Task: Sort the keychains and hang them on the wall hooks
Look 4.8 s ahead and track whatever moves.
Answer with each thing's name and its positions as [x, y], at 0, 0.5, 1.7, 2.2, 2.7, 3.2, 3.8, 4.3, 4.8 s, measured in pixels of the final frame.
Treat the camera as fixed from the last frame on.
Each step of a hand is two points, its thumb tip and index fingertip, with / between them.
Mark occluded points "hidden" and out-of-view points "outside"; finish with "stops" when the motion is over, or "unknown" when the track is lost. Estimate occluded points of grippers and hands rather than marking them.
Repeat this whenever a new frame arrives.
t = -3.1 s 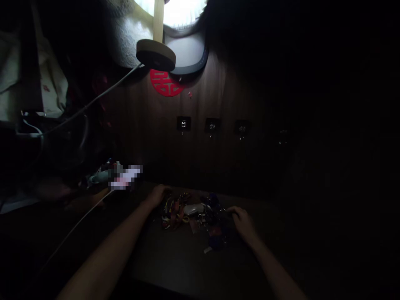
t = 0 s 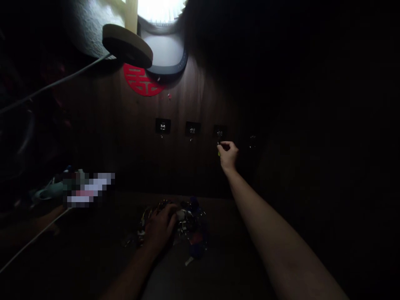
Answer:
small metal key on ring: hidden hidden hidden hidden hidden [146, 212] [142, 207] [168, 208] [175, 211]
left hand: [174, 215]/[178, 208] [174, 215]/[177, 209] [178, 225]/[179, 213] [156, 207]/[161, 200] [143, 205]/[141, 206] [144, 212]/[143, 207] [142, 199]/[142, 200] [166, 205]/[162, 200] [174, 213]/[172, 210]
right hand: [219, 145]/[221, 144] [215, 171]/[216, 169] [197, 211]/[191, 210] [196, 211]/[190, 211] [196, 212]/[190, 212] [196, 212]/[190, 212] [197, 210]/[191, 210] [182, 216]/[178, 209] [181, 217]/[176, 209]

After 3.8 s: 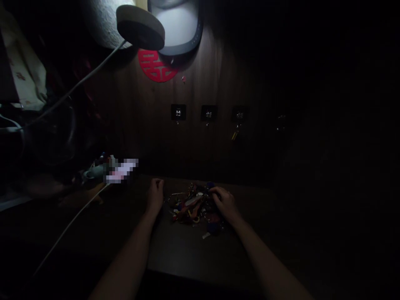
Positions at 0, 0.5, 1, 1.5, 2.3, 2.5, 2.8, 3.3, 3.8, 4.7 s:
small metal key on ring: [163, 188] [185, 189] [193, 192] [194, 193] [210, 186] [217, 184] [229, 183] [241, 147] [240, 136] [238, 133]
left hand: [162, 181]/[163, 182] [184, 186]/[180, 183] [191, 194]/[189, 191] [192, 193]/[191, 191] [186, 188]/[187, 187] [184, 186]/[184, 186] [186, 192]/[187, 191] [186, 192]/[187, 192] stops
right hand: [214, 194]/[208, 193] [199, 197]/[195, 190] [199, 198]/[193, 191] [201, 196]/[195, 189] [212, 184]/[211, 185] [219, 181]/[219, 182] [232, 178]/[233, 181] [244, 142]/[244, 144] [242, 125]/[243, 127] [230, 175]/[229, 171]

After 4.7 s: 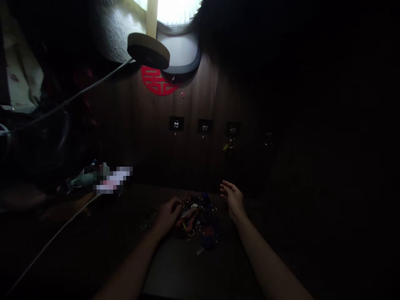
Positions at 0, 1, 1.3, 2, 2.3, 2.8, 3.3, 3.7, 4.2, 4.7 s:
small metal key on ring: hidden hidden hidden [163, 201] [160, 203] [171, 199] [182, 204] [186, 205] [188, 205] [190, 206]
left hand: [181, 205]/[184, 206] [158, 202]/[156, 200] [160, 203]/[163, 199] [157, 207]/[167, 198] [159, 202]/[159, 201] [170, 195]/[169, 200] [181, 199]/[180, 204] [185, 205]/[183, 202] [184, 206]/[188, 200] [185, 208]/[190, 200]
right hand: [224, 186]/[223, 182] [209, 205]/[202, 203] [208, 205]/[202, 205] [208, 205]/[201, 205] [208, 205]/[201, 205] [205, 203]/[198, 202] [188, 211]/[185, 205] [191, 208]/[187, 200] [195, 205]/[191, 199] [194, 203]/[190, 201]

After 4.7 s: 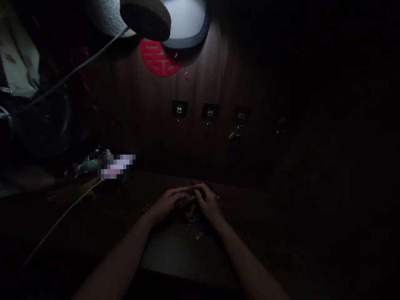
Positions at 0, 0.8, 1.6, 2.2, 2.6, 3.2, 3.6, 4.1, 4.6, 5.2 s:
small metal key on ring: [191, 193] [201, 187] [242, 134] stops
silver key on ring: hidden hidden hidden hidden hidden hidden [165, 192] [173, 184] [185, 191] [188, 189]
left hand: [186, 195]/[192, 188] [180, 186]/[184, 185] [179, 191]/[183, 190] [179, 191]/[182, 189] [177, 190]/[181, 187] [160, 187]/[164, 184] [164, 186]/[164, 189] [172, 182]/[173, 180] [183, 192]/[183, 184] [185, 194]/[185, 183]
right hand: [196, 191]/[192, 189] [201, 185]/[200, 185] [244, 128]/[245, 128] [233, 146]/[236, 143] [221, 176]/[222, 175] [211, 188]/[208, 187] [209, 189]/[205, 188] [205, 190]/[199, 188] [188, 198]/[186, 189] [194, 192]/[191, 187]

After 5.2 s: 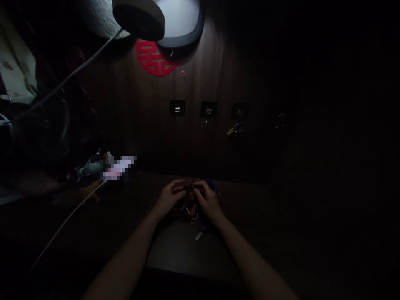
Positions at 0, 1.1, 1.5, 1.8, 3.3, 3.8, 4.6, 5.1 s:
silver key on ring: [190, 187] [192, 190] [206, 182] [230, 163] [234, 134] stops
left hand: [187, 192]/[187, 182] [186, 191]/[189, 185] [174, 181]/[175, 179] [169, 180]/[169, 179] [166, 179]/[165, 178] [137, 187]/[138, 184] [145, 216]/[152, 213] [145, 216]/[152, 212]
right hand: [195, 190]/[192, 185] [197, 190]/[194, 189] [209, 179]/[209, 180] [230, 157]/[231, 158] [226, 184]/[225, 185] [228, 194]/[228, 194] stops

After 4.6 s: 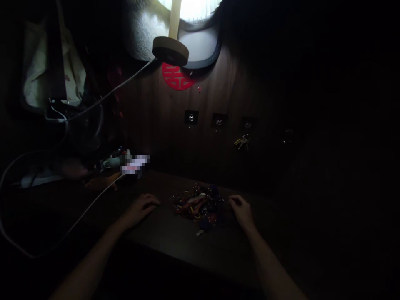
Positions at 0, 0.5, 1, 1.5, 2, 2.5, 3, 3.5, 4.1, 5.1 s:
dull silver key on ring: [158, 204] [159, 204] [157, 203] [163, 197] [169, 190] [208, 196] [211, 202] [211, 202] [211, 202] [238, 175]
left hand: [156, 207]/[162, 206] [155, 207]/[162, 205] [157, 204]/[158, 204] [155, 203]/[159, 199] [169, 187]/[170, 191] [206, 193]/[206, 196] [208, 199]/[207, 203] [209, 201]/[207, 207] [210, 200]/[208, 206] [209, 197]/[208, 205]
right hand: [230, 199]/[229, 199] [231, 200]/[230, 199] [232, 202]/[231, 201] [232, 202]/[230, 201] [228, 200]/[226, 200] [210, 207]/[211, 193] [218, 202]/[214, 198] [219, 202]/[215, 199] [218, 206]/[214, 201] [243, 169]/[244, 171]

